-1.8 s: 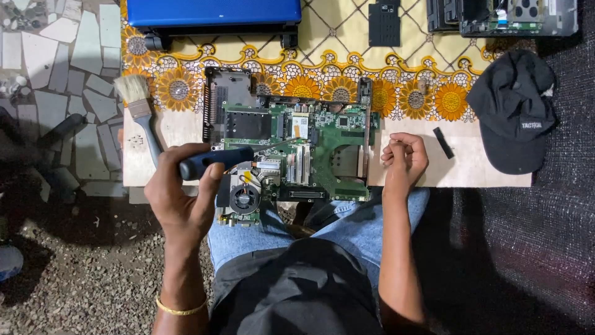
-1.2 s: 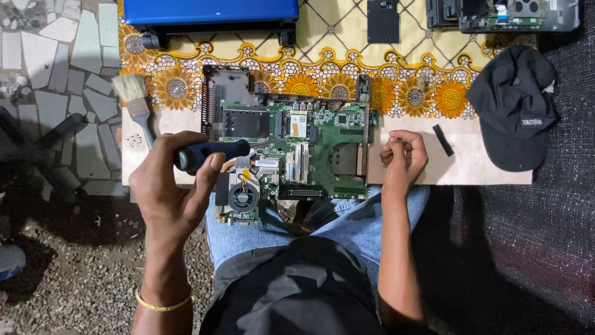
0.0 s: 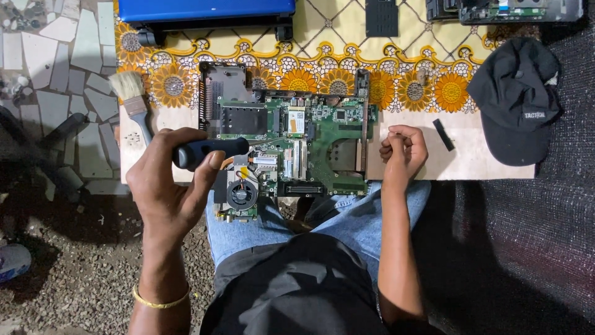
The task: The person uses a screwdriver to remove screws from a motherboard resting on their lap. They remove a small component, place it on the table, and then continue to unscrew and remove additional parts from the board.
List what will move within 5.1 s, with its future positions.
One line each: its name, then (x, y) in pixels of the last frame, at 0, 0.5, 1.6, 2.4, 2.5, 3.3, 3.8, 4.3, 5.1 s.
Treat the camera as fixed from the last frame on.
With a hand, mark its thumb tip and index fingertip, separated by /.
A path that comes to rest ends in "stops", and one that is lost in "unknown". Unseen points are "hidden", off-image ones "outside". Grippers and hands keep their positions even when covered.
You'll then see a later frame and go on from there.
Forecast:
blue and black screwdriver: (228, 149) (231, 143) (288, 120) hidden hidden (298, 118) (299, 103) (286, 101) (299, 96)
left hand: (216, 150)/(203, 131) (219, 143)/(206, 131) (311, 129)/(297, 120) (324, 112)/(333, 55) (335, 102)/(328, 60) (294, 138)/(332, 92) (324, 113)/(303, 94) (327, 114)/(284, 94) (320, 105)/(291, 79)
right hand: (391, 132)/(391, 130) (393, 134)/(392, 133) (392, 134)/(393, 132) (319, 165)/(347, 103) (293, 156)/(329, 87) (289, 123)/(303, 113) (288, 137)/(304, 97) (273, 128)/(296, 97) (286, 130)/(310, 88)

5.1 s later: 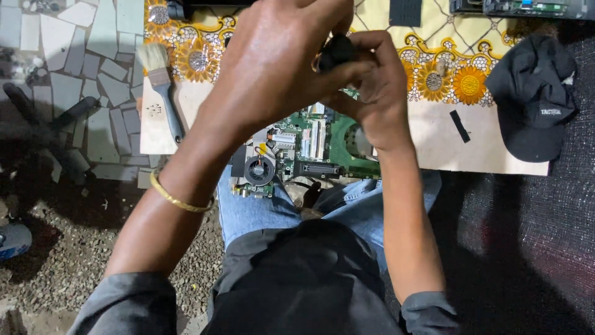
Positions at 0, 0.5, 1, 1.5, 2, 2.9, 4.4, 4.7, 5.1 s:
blue and black screwdriver: (335, 55) (327, 62) (313, 59) (325, 63) (315, 50) (308, 74) (333, 69) (358, 76) (384, 78)
left hand: (355, 64)/(332, 31) (358, 84)/(347, 37) (347, 87)/(307, 42) (350, 101)/(344, 37) (354, 78)/(297, 36) (337, 98)/(333, 16) (362, 77)/(316, 57) (376, 83)/(359, 57) (405, 92)/(381, 60)
right hand: (316, 93)/(345, 49) (315, 89)/(329, 65) (304, 107)/(317, 55) (314, 89)/(322, 72) (300, 93)/(318, 60) (306, 101)/(316, 73) (327, 94)/(340, 66) (347, 95)/(372, 77) (371, 97)/(396, 83)

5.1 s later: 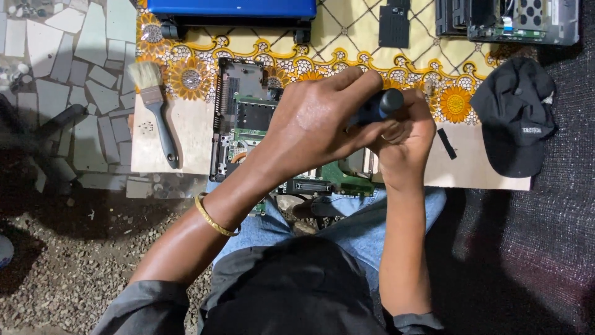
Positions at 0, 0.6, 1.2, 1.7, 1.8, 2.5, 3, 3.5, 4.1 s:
blue and black screwdriver: (376, 108) (364, 99) (361, 99) (360, 95) (359, 94) (389, 99) (422, 96) (350, 100) (357, 95)
left hand: (395, 126)/(372, 95) (385, 110)/(363, 84) (385, 113)/(359, 86) (383, 107)/(358, 81) (383, 106)/(358, 82) (407, 115)/(383, 85) (441, 110)/(420, 85) (364, 118)/(374, 82) (363, 106)/(374, 78)
right hand: (363, 123)/(386, 111) (352, 111)/(373, 97) (349, 116)/(371, 100) (350, 112)/(375, 98) (349, 111)/(372, 96) (380, 112)/(400, 102) (407, 118)/(431, 98) (368, 135)/(341, 92) (327, 120)/(371, 74)

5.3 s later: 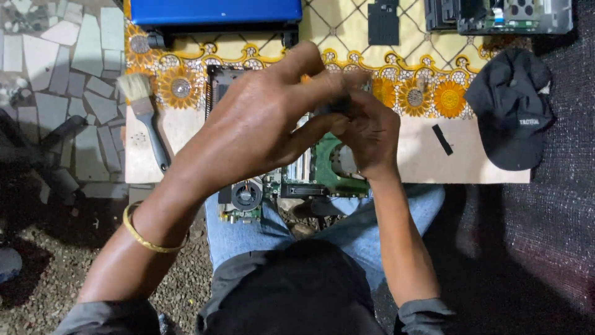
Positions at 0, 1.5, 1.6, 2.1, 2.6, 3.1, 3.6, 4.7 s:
blue and black screwdriver: (337, 104) (324, 101) (324, 102) (319, 111) (322, 108) (320, 111) (314, 117) (307, 110)
left hand: (342, 118)/(363, 74) (327, 119)/(338, 81) (349, 128)/(310, 90) (353, 140)/(327, 89) (336, 124)/(339, 88) (346, 134)/(322, 83) (342, 139)/(298, 112) (342, 137)/(297, 106)
right hand: (335, 120)/(334, 96) (347, 117)/(343, 105) (332, 141)/(325, 103) (322, 123)/(334, 106) (313, 125)/(326, 108) (315, 133)/(339, 102) (309, 134)/(313, 111) (307, 128)/(323, 103)

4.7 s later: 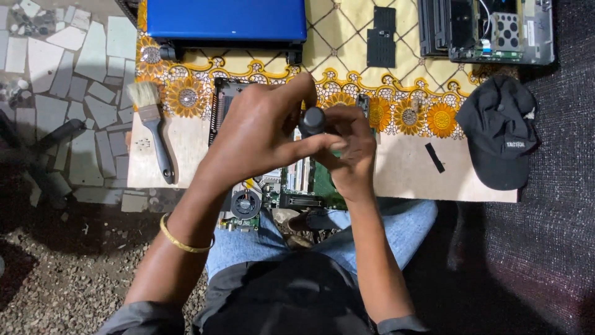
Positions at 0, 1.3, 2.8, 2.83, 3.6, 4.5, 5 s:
blue and black screwdriver: (311, 124) (330, 122) (388, 102) (388, 104) (335, 140) (342, 140) (354, 109)
left hand: (344, 149)/(304, 120) (358, 143)/(318, 121) (297, 143)/(306, 126) (295, 147)/(306, 130) (293, 151)/(302, 145) (291, 146)/(293, 145) (304, 116)/(312, 112)
right hand: (310, 140)/(326, 118) (312, 136)/(322, 126) (372, 117)/(376, 102) (369, 119)/(373, 106) (319, 141)/(327, 141) (332, 138)/(333, 141) (402, 105)/(333, 118)

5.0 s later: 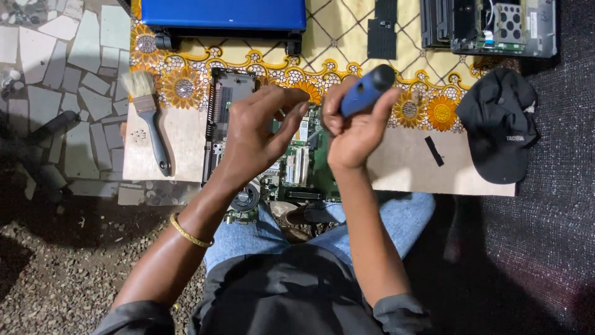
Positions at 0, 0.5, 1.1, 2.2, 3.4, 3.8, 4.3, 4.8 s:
blue and black screwdriver: (355, 100) (335, 96) (327, 104) (306, 115) (302, 92) (311, 83) (316, 88) (318, 93)
left hand: (304, 107)/(313, 103) (287, 104)/(294, 101) (286, 80)/(295, 74) (343, 105)/(338, 86) (323, 108)/(331, 76) (337, 95)/(331, 63) (337, 97)/(336, 71) (327, 104)/(327, 77)
right hand: (405, 96)/(333, 109) (377, 88)/(313, 109) (366, 99)/(303, 115) (297, 132)/(310, 109) (300, 120)/(306, 97) (308, 114)/(313, 99) (312, 120)/(318, 104) (318, 124)/(322, 95)

